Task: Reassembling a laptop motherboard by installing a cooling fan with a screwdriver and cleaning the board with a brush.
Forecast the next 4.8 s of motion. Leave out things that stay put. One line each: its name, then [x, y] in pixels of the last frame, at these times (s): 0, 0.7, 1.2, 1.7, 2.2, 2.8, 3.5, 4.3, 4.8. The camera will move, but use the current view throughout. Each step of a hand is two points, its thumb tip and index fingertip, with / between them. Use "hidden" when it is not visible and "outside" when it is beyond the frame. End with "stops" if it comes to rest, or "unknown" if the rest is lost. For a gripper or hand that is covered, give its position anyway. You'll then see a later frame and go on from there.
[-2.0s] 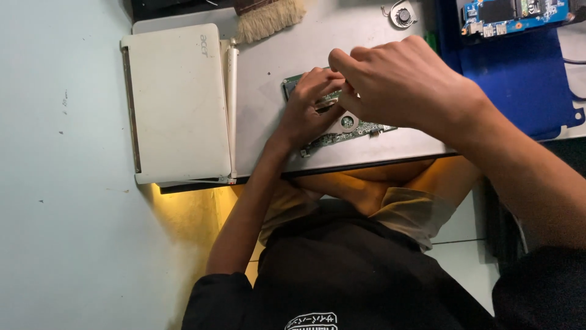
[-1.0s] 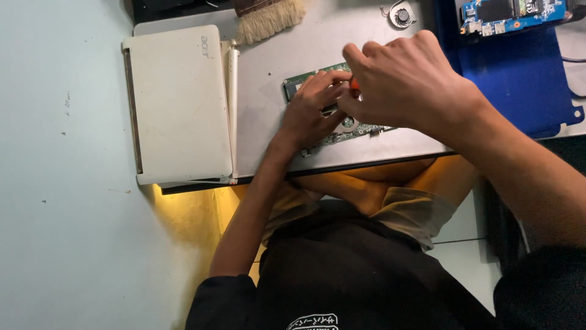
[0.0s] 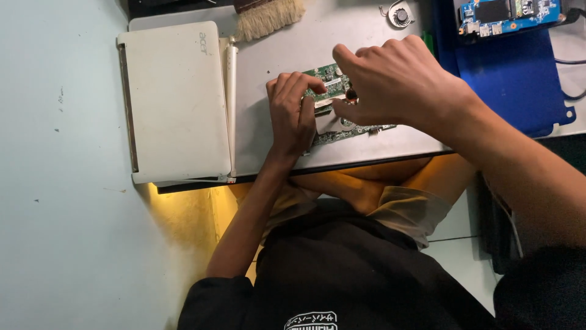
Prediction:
orange and black screwdriver: [353, 94] [356, 90] [358, 93] [370, 76] [355, 70] [379, 57] [382, 67] [398, 71] [386, 58]
small silver cooling fan: [399, 15] [399, 15] [399, 15] [399, 15] [399, 15] [399, 15] [399, 15] [375, 49] [314, 82]
left hand: [309, 97]/[323, 96] [300, 127]/[307, 112] [297, 127]/[308, 110] [324, 140]/[313, 106] [326, 133]/[321, 108] [323, 135]/[319, 104] [335, 96]/[346, 79] [386, 58]/[383, 42] [324, 99]/[313, 65]
right hand: [334, 99]/[362, 69] [348, 101]/[367, 72] [367, 89]/[363, 85] [362, 85]/[371, 69] [350, 73]/[354, 61] [377, 60]/[380, 51] [384, 68]/[386, 58] [407, 64]/[402, 62] [387, 58]/[390, 51]

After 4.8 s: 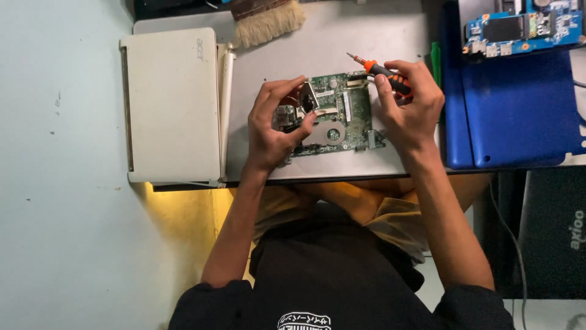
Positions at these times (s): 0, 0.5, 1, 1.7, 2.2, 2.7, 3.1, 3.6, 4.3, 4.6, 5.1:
orange and black screwdriver: [384, 74] [372, 78] stops
small silver cooling fan: [304, 98] [314, 127] [325, 130] [335, 132] [332, 133] stops
left hand: [312, 116]/[302, 81] [316, 140]/[317, 106] [319, 141]/[321, 121] [329, 148]/[322, 118] [325, 144]/[323, 119] [323, 145]/[322, 119] [332, 142]/[324, 117] [328, 140]/[317, 118] stops
right hand: [382, 77]/[387, 68] [368, 87]/[377, 73] [355, 112]/[359, 96] [333, 142]/[336, 118] [331, 142]/[330, 119] [353, 134]/[340, 110] [350, 114]/[345, 110] [356, 123]/[342, 111] [342, 114]/[343, 111] [342, 112]/[341, 113] [347, 119]/[349, 119]

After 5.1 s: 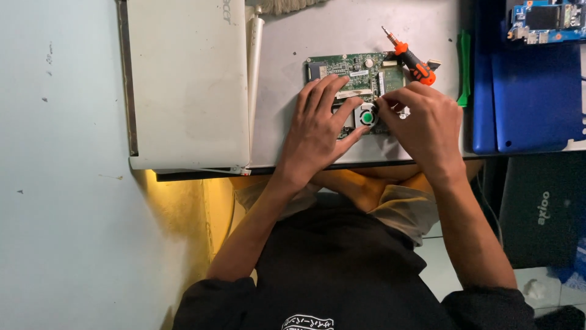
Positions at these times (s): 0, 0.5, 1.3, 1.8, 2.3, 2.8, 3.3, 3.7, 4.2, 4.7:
left hand: [366, 125]/[357, 102] [376, 128]/[366, 104] [373, 123]/[373, 99] [370, 124]/[370, 98] stops
right hand: [383, 102]/[385, 102] [389, 94]/[384, 97] [386, 95]/[386, 95] [384, 96]/[386, 96] [394, 89]/[400, 106] [389, 87]/[394, 98] [384, 94]/[386, 96] [384, 96]/[383, 96] [392, 89]/[387, 97] [390, 92]/[390, 105]

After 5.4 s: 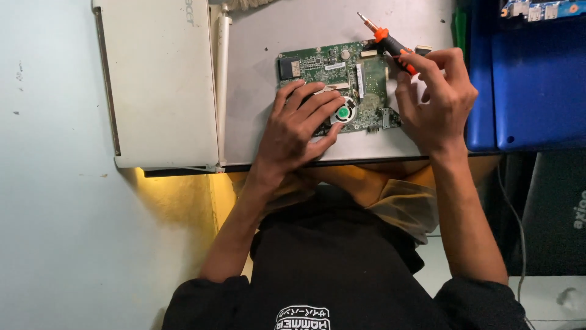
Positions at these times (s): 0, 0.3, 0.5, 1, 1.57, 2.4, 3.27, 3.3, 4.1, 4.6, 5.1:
orange and black screwdriver: [392, 46] [392, 46] [392, 46] [392, 46] [392, 46] [392, 46] [392, 46] [392, 46] [411, 50] [419, 54] [412, 62]
left hand: [341, 119]/[343, 98] [343, 120]/[345, 98] [338, 121]/[335, 107] [342, 128]/[352, 98] [343, 124]/[335, 96] [342, 121]/[339, 95] [342, 124]/[343, 89] [342, 124]/[342, 86] [347, 130]/[341, 87] [347, 141]/[343, 113] [340, 126]/[342, 110]
right hand: [405, 72]/[403, 57] [408, 73]/[406, 53] [406, 73]/[410, 53] [407, 76]/[414, 56] [394, 80]/[409, 55] [386, 76]/[404, 49] [393, 76]/[416, 46] [392, 76]/[416, 46] [407, 68]/[423, 39] [436, 70]/[451, 38] [426, 72]/[444, 42]

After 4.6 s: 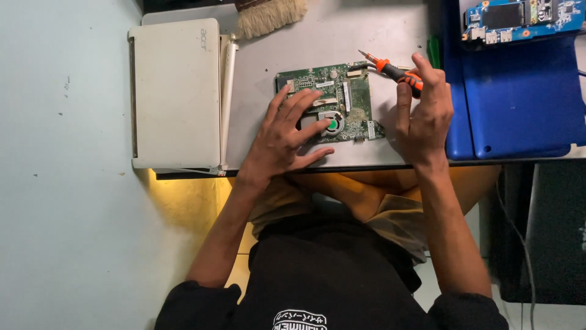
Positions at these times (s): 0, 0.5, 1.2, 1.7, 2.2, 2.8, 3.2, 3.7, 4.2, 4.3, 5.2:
green laptop motherboard: [327, 104] [328, 104] [325, 103] [322, 104] [324, 105] [332, 90] [326, 57] [328, 76] [326, 77] [326, 77] [325, 87]
orange and black screwdriver: [393, 72] [390, 80] [378, 83] [373, 94] [377, 121] [417, 78] outside [389, 29] [388, 30] [387, 31] [382, 29]
small silver cooling fan: [331, 124] [332, 124] [331, 123] [331, 122] [330, 123] [334, 84] hidden hidden hidden hidden hidden
wide brush with blue handle: [266, 6] [266, 6] [266, 6] [266, 6] [266, 6] [266, 6] [266, 6] [266, 6] [266, 6] outside [290, 47]
left hand: [334, 149]/[329, 122] [327, 134]/[328, 120] [342, 163]/[335, 120] [330, 139]/[331, 117] [329, 152]/[335, 115] [309, 89]/[324, 87] [323, 36]/[298, 17] [323, 49]/[314, 42] outside outside [295, 115]/[278, 87]
right hand: [406, 84]/[415, 57] [399, 87]/[411, 61] [381, 96]/[377, 72] [355, 108]/[376, 108] [359, 144]/[382, 130] [366, 88]/[398, 85] [370, 4]/[406, 7] [366, 26]/[387, 40] [388, 35]/[393, 17] [386, 37]/[391, 20] [298, 57]/[306, 31]

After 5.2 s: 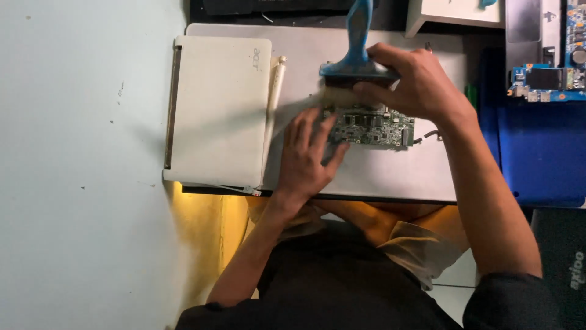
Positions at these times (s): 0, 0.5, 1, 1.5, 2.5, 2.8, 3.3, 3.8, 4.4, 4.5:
green laptop motherboard: [368, 116] [368, 114] [371, 105] [363, 111] [369, 105] [366, 106] [367, 102] [373, 110] [365, 108] [364, 107]
wide brush with blue handle: [357, 79] [346, 90] [403, 123] [382, 66] [381, 134] [436, 67] [358, 112] [318, 5] [325, 2] [325, 2]
left hand: [348, 143]/[335, 114] [343, 142]/[342, 122] [339, 141]/[346, 115] [342, 139]/[348, 123] [341, 141]/[348, 121] [341, 140]/[348, 119] [337, 140]/[344, 120] [337, 139]/[342, 116] [344, 118]/[315, 84] [348, 116]/[321, 85]
right hand: [357, 88]/[368, 64] [359, 106]/[358, 85] [397, 136]/[413, 112] [375, 78]/[401, 63] [373, 150]/[386, 111] [428, 84]/[444, 48] [353, 121]/[353, 89] [331, 5]/outside [406, 111]/[419, 102] [405, 112]/[418, 103]

